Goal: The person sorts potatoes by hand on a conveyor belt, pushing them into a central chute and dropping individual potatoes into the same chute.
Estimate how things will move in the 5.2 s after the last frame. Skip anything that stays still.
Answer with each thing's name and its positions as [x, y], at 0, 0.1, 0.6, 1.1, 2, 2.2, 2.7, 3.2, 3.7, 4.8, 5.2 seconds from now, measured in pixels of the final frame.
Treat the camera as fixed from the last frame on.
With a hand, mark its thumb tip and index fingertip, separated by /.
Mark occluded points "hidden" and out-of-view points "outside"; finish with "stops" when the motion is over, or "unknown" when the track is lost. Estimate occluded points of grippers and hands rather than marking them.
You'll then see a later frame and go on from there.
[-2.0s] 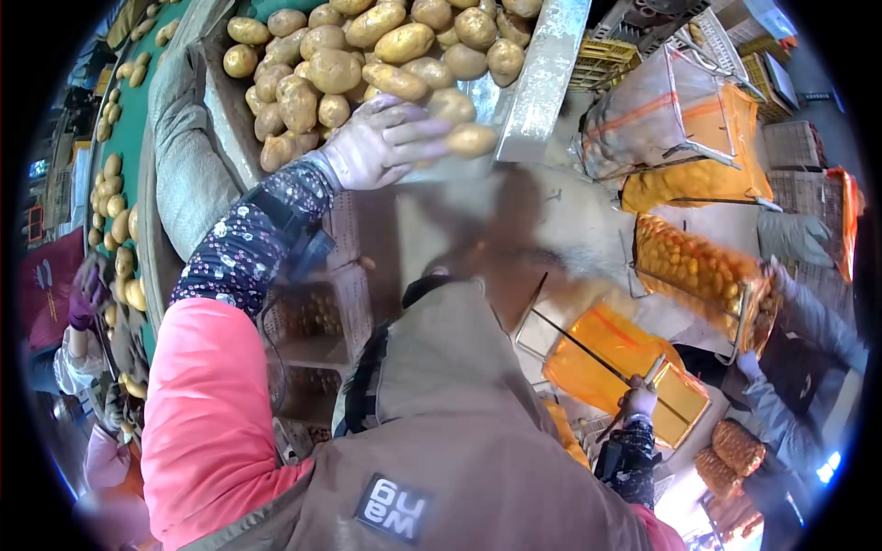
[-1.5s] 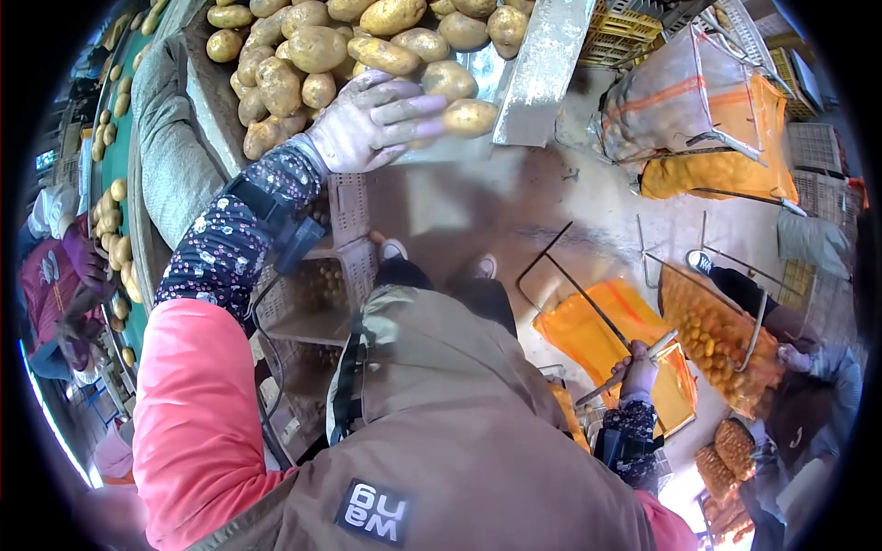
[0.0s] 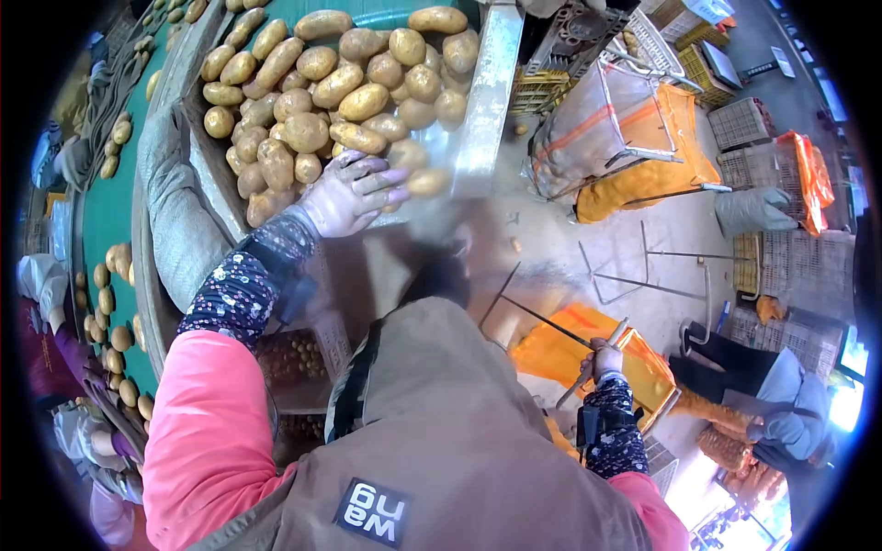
orange mesh bag on metal stand: [590, 361] [591, 359] [532, 279] [416, 265] [408, 259] [407, 267] [377, 271] stops
left hand: [375, 210]/[406, 192] [375, 209]/[405, 192] [372, 211]/[400, 191] [375, 209]/[398, 190] [374, 208]/[394, 188] [373, 206]/[391, 181] [349, 220]/[371, 181] [386, 205]/[399, 173] [386, 202]/[394, 180] [336, 160]/[308, 116] [345, 194]/[344, 152]
right hand: [596, 340]/[594, 340] [594, 329]/[592, 330] [416, 270]/[422, 274] [307, 311]/[309, 310] [482, 253]/[478, 254] [485, 279]/[477, 281] [334, 245]/[317, 219] [272, 230]/[280, 220] [360, 162]/[350, 123] [334, 97]/[321, 74] [348, 113]/[348, 87]

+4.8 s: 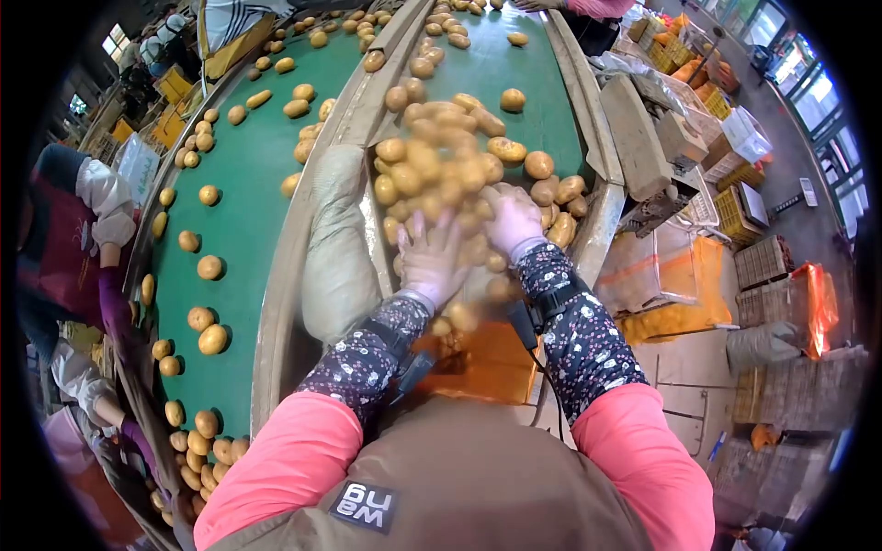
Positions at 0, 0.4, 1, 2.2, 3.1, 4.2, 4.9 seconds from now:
oval yellow potato: hidden [504, 225] [500, 252] hidden hidden hidden hidden
left hand: [465, 267]/[455, 220] [458, 295]/[472, 261] [472, 291]/[481, 264] [458, 307]/[464, 281] [465, 308]/[477, 276] [464, 323]/[474, 294] [469, 318]/[485, 304]
right hand: [484, 216]/[480, 191] [499, 238]/[499, 213] [507, 237]/[502, 234] [449, 245]/[443, 206] [490, 252]/[512, 215] [458, 281]/[458, 259] [475, 280]/[480, 231]

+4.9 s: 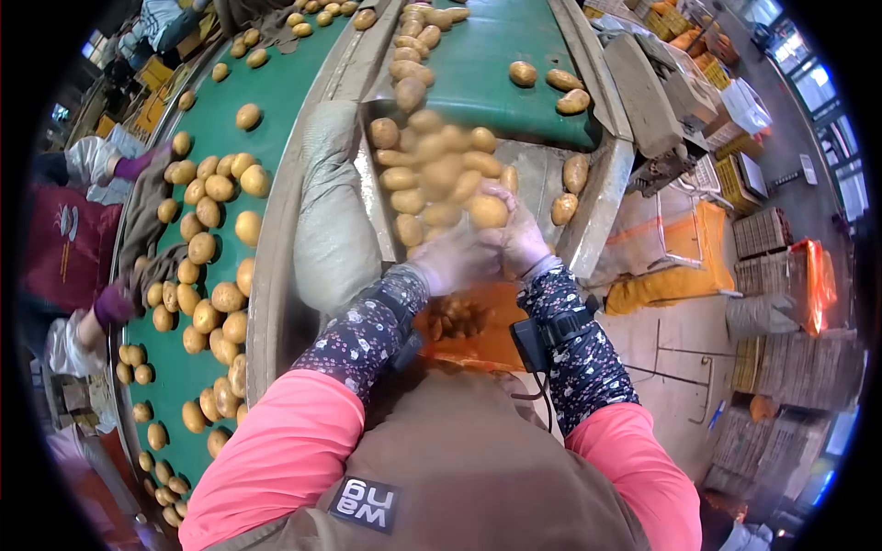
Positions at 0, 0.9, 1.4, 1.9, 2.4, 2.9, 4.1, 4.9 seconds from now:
left hand: [472, 280]/[488, 265] [471, 272]/[486, 246] [480, 268]/[485, 249] [481, 268]/[486, 247] [485, 293]/[491, 268] [475, 289]/[474, 257] [468, 270]/[475, 249] [468, 273]/[478, 235]
right hand: [478, 238]/[482, 186] [498, 224]/[489, 212] [412, 189]/[406, 174] [395, 195]/[394, 189] [410, 219]/[394, 188] [400, 198]/[396, 181] [464, 190]/[467, 160] [460, 194]/[472, 166]

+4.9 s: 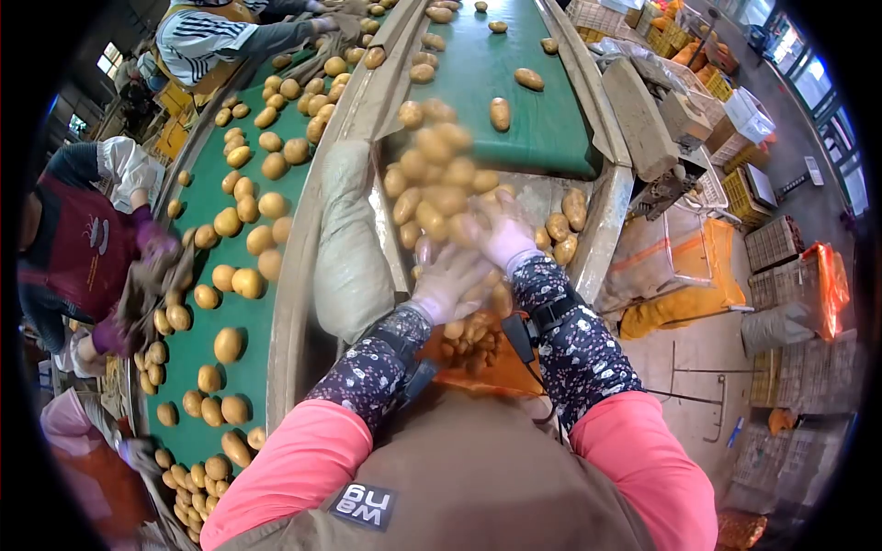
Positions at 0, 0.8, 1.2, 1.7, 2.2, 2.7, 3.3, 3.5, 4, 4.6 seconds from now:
left hand: [477, 302]/[486, 266] [472, 303]/[483, 266] [464, 328]/[490, 307] [468, 322]/[498, 303] [470, 274]/[459, 237] [476, 286]/[474, 255] [476, 298]/[483, 271] [474, 278]/[473, 242] [475, 276]/[470, 241] [480, 302]/[482, 280]
right hand: [468, 228]/[478, 200] [466, 210]/[464, 189] [481, 235]/[478, 219] [774, 227]/[795, 205] [501, 261]/[508, 225] [479, 252]/[483, 216] [442, 230]/[440, 201] [486, 233]/[489, 212] [490, 262]/[495, 236] [472, 238]/[480, 234]

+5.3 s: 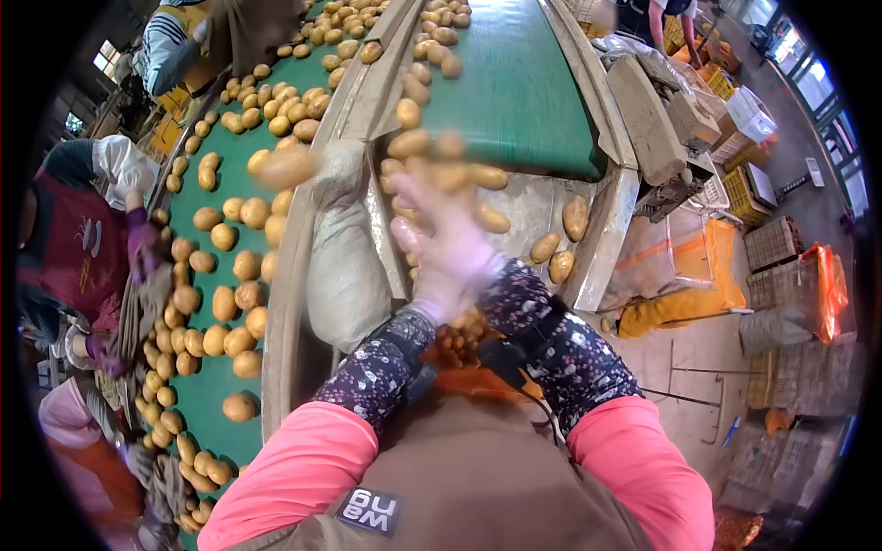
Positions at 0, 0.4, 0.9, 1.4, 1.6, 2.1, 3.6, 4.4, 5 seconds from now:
brownish potato: hidden hidden [473, 202] [836, 198] hidden hidden hidden hidden hidden
left hand: [482, 291]/[477, 259] [478, 308]/[482, 280] [482, 313]/[496, 288] [484, 312]/[498, 290] [483, 312]/[497, 290] [477, 325]/[469, 306] [482, 308]/[496, 287] [481, 306]/[493, 278] [483, 314]/[495, 289]
right hand: [400, 223]/[400, 181] [415, 209]/[411, 189] [464, 199]/[463, 186] [803, 168]/[837, 165] [778, 153]/[795, 129] [404, 243]/[390, 220] [640, 203]/[662, 169] [408, 184]/[391, 159] [419, 193]/[417, 165]

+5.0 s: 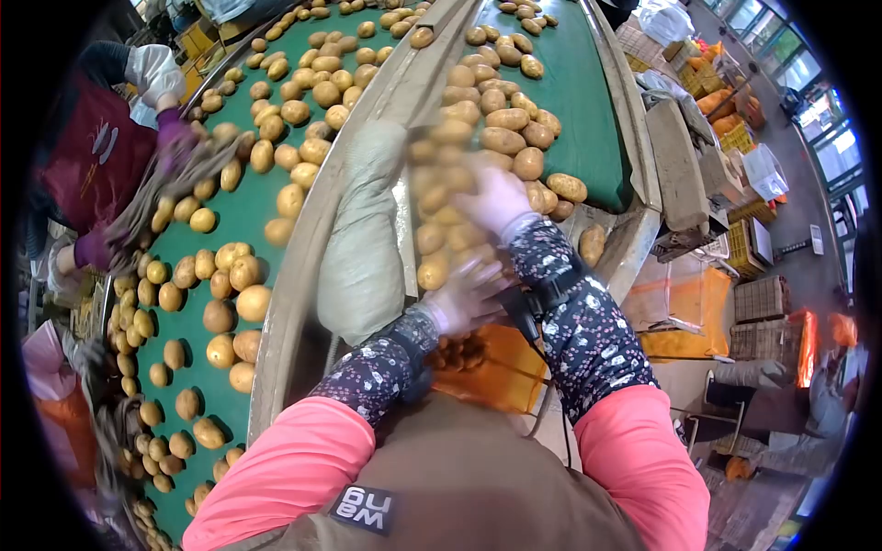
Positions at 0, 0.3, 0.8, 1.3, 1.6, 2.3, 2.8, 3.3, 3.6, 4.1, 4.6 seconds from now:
large round potato: hidden hidden hidden hidden hidden hidden hidden [546, 241] [544, 247] [539, 265] hidden
left hand: [488, 321]/[504, 299] [492, 322]/[510, 304] [491, 319]/[507, 300] [489, 320]/[508, 302] [483, 314]/[494, 281] [497, 281]/[492, 236] [495, 281]/[495, 242] [488, 301]/[496, 267] [484, 303]/[497, 272] [488, 290]/[491, 252] [482, 314]/[486, 288]
right hand: [454, 192]/[458, 163] [501, 223]/[516, 172] [793, 241]/[819, 231] [500, 247]/[508, 212] [500, 266]/[515, 228] [509, 274]/[511, 243] [512, 238]/[515, 208] [572, 229]/[538, 226] [567, 234]/[529, 239] [528, 271]/[533, 254] [506, 256]/[522, 223]

